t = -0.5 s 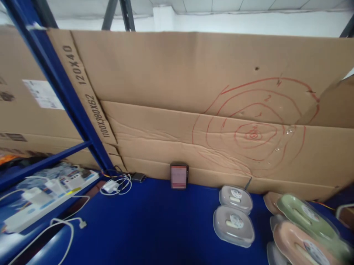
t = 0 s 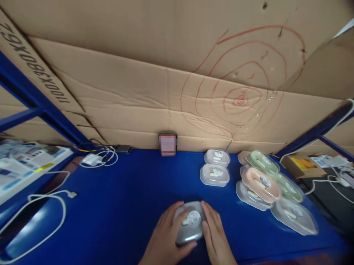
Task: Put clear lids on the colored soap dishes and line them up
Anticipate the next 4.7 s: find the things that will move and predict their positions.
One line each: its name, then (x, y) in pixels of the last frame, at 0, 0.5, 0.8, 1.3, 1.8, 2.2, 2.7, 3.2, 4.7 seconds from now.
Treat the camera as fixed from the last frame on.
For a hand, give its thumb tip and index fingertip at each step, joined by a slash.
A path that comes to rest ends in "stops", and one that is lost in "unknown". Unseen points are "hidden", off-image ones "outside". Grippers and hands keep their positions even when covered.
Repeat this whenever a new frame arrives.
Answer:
clear lid: (189, 220) (160, 180) (151, 168) (141, 157) stops
grey soap dish: (189, 225) (159, 183) (158, 183) (157, 181) (160, 183) (162, 180) (143, 174) stops
cream soap dish base: hidden hidden hidden hidden hidden (167, 195) (166, 188) (154, 193) (154, 193)
clear lid: (215, 173) (212, 174) (201, 181) (195, 176) (192, 165) (192, 165) (192, 165) (192, 165) hidden
grey soap dish: (215, 176) (213, 177) (202, 185) (196, 180) (193, 179) (185, 178) (175, 171) stops
cream soap dish base: hidden hidden hidden hidden hidden (192, 193) (192, 193) (198, 191) (189, 205)
clear lid: (217, 156) (217, 156) (217, 156) (217, 156) (217, 156) (217, 156) (214, 161) (213, 167) (214, 160)
grey soap dish: (217, 159) (217, 159) (217, 159) (217, 159) (217, 159) (217, 159) (213, 164) (211, 170) (183, 159)
left hand: (186, 241)/(188, 214) (159, 191)/(157, 173) (154, 176)/(149, 163) (168, 194)/(168, 185) (164, 193)/(167, 185) (166, 187)/(167, 181) (168, 190)/(173, 187) (182, 212)/(187, 199) (184, 212)/(187, 200)
right hand: (204, 225)/(203, 204) (210, 183)/(209, 168) (204, 191)/(200, 179) (202, 186)/(199, 176) (199, 194)/(195, 182) (196, 190)/(191, 181) (214, 170)/(213, 161) (215, 169)/(214, 159) unknown

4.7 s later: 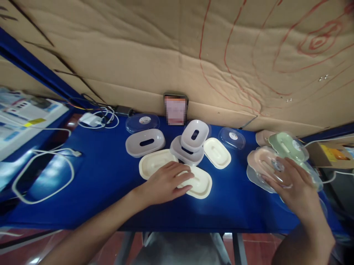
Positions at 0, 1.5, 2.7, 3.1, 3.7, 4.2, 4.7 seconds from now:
cream soap dish base: (196, 182) (197, 187) (199, 191) stops
cream soap dish base: (217, 152) (212, 177) (208, 175) (209, 175) (209, 175) (209, 175) hidden
peach soap dish: hidden (216, 151) (209, 146) stops
grey soap dish: (259, 180) (259, 180) (259, 180) (252, 169) (226, 155) stops
cream soap dish base: hidden hidden hidden (241, 186) (240, 184) (205, 180) (203, 176)
left hand: (190, 187)/(194, 176) (197, 188)/(203, 184) (202, 189)/(204, 186) (201, 190)/(203, 189) (199, 190)/(204, 188) (201, 201)/(206, 193) (199, 193)/(206, 194)

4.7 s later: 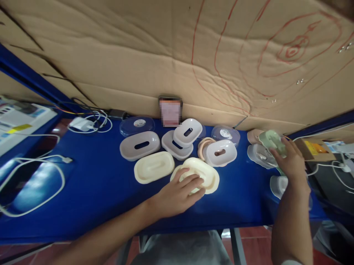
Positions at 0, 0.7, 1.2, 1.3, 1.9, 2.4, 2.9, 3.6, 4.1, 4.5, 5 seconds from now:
grey soap dish: (220, 152) (220, 152) (220, 152) (220, 152) (220, 152) (220, 152) (237, 186) (208, 164) (211, 151) stops
clear lid: (273, 141) (220, 131) (232, 137) stops
green soap dish: (272, 144) (195, 171) (191, 165) (188, 165) (218, 141) (215, 140) stops
cream soap dish base: hidden (194, 188) (190, 179) (189, 180) (193, 171) (193, 165) (195, 161) (164, 167) (154, 168) stops
clear lid: (261, 155) (261, 155) (261, 155) (261, 155) (261, 155) (261, 155) (261, 155) (261, 155) (254, 160) (205, 165) (216, 133)
grey soap dish: (260, 157) (260, 157) (260, 157) (260, 157) (260, 157) (260, 157) (260, 157) (260, 157) (253, 163) (203, 171) (186, 154)
left hand: (196, 191)/(202, 192) (197, 196)/(182, 151) (192, 188)/(177, 146) (191, 188)/(175, 144) (198, 194)/(194, 164) (191, 176)/(189, 166) (189, 179)/(200, 174) (160, 187)/(171, 176) (196, 188)/(209, 183) (203, 199)/(187, 144) (187, 177)/(166, 136)
right hand: (270, 147)/(285, 137) (224, 147)/(224, 131) (209, 166)/(200, 145) (201, 184)/(188, 161) (225, 149)/(214, 144) (250, 160)/(242, 145) (234, 205)/(234, 190) (225, 166)/(217, 154) (250, 170)/(260, 154) (209, 198)/(203, 149) (206, 144)/(203, 123)

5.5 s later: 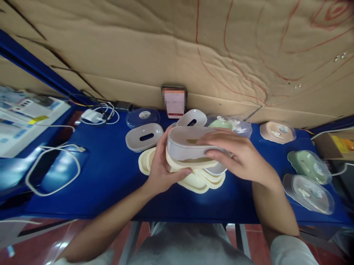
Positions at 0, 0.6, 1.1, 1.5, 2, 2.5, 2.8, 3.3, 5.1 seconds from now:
grey soap dish: (196, 144) (227, 119) stops
cream soap dish base: (188, 163) (191, 141) (193, 143) (156, 155) stops
clear lid: (310, 193) (310, 193) (280, 188) (233, 182) (226, 115) (198, 118) (198, 118) (198, 118) hidden
grey soap dish: (308, 196) (308, 196) (278, 191) (232, 190) (200, 147) (201, 138) (226, 114) (201, 116) (201, 116)
cream soap dish base: hidden hidden hidden (211, 204) (197, 166) (197, 155) (197, 149) (190, 146) (239, 115)
clear lid: (278, 131) (278, 131) (278, 131) (278, 131) (278, 131) (278, 131) (278, 131) (278, 131) (292, 140)
left hand: (192, 171)/(173, 128) (193, 158)/(184, 131) (196, 165)/(200, 149) (226, 215)/(216, 155) (202, 169)/(183, 130) (201, 167)/(176, 126) (201, 165)/(189, 135) (186, 166)/(182, 138) (213, 203)/(207, 159)
right hand: (204, 160)/(192, 151) (277, 143)/(280, 128) (276, 201)/(287, 182) (232, 208)/(235, 168) (222, 122)/(219, 109) (208, 154)/(197, 146) (225, 126)/(217, 119) (203, 167)/(193, 157) (268, 153)/(280, 130)

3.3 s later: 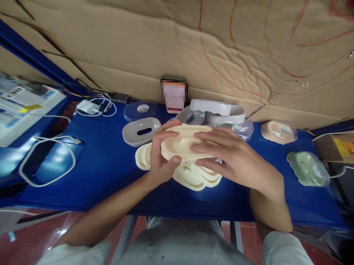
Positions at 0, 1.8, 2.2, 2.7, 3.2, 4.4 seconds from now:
cream soap dish base: (187, 143) (241, 114) stops
clear lid: (279, 131) (294, 141) (229, 143) (216, 103) (216, 103) hidden
peach soap dish: (278, 133) (279, 136) (199, 154) (196, 147) (200, 139) (229, 99)
cream soap dish base: hidden hidden (178, 166) (184, 166) (187, 159) (142, 126)
left hand: (182, 163)/(180, 134) (209, 202)/(205, 156) (205, 187)/(187, 136) (194, 175)/(176, 128) (193, 174)/(173, 122) (145, 141)/(132, 128)
right hand: (200, 165)/(191, 153) (268, 152)/(282, 130) (213, 163)/(215, 115) (220, 143)/(212, 116) (214, 154)/(204, 151) (296, 176)/(312, 173)

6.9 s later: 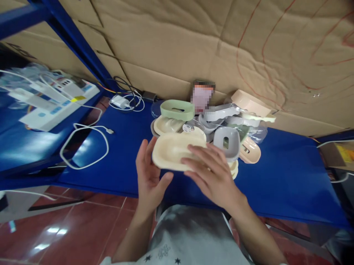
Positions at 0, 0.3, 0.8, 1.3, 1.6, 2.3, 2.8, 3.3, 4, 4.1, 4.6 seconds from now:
grey soap dish: (226, 143) (226, 143) (228, 143) (247, 185) (241, 198) (242, 195) (243, 195) stops
clear lid: hidden hidden hidden hidden hidden hidden hidden (256, 137) (263, 179) (265, 191) (242, 190)
cream soap dish base: (178, 152) (251, 173) (261, 176) (245, 204) (242, 211) (239, 194) stops
left hand: (173, 175)/(145, 143) (184, 188)/(190, 179) (232, 168)/(228, 151) (227, 202)/(236, 194) (231, 218)/(233, 208) (235, 216)/(231, 200) (237, 212)/(233, 200) (236, 213)/(235, 200) (235, 211)/(236, 198) (234, 210)/(237, 195) (233, 209)/(237, 188)
right hand: (187, 172)/(180, 164) (248, 192)/(252, 184) (260, 193)/(259, 185) (248, 214)/(251, 204) (246, 213)/(247, 205) (252, 171)/(258, 156) (254, 158)/(252, 148) (255, 137)/(254, 127) (281, 195)/(287, 188) (279, 207)/(284, 199) (250, 206)/(250, 192)

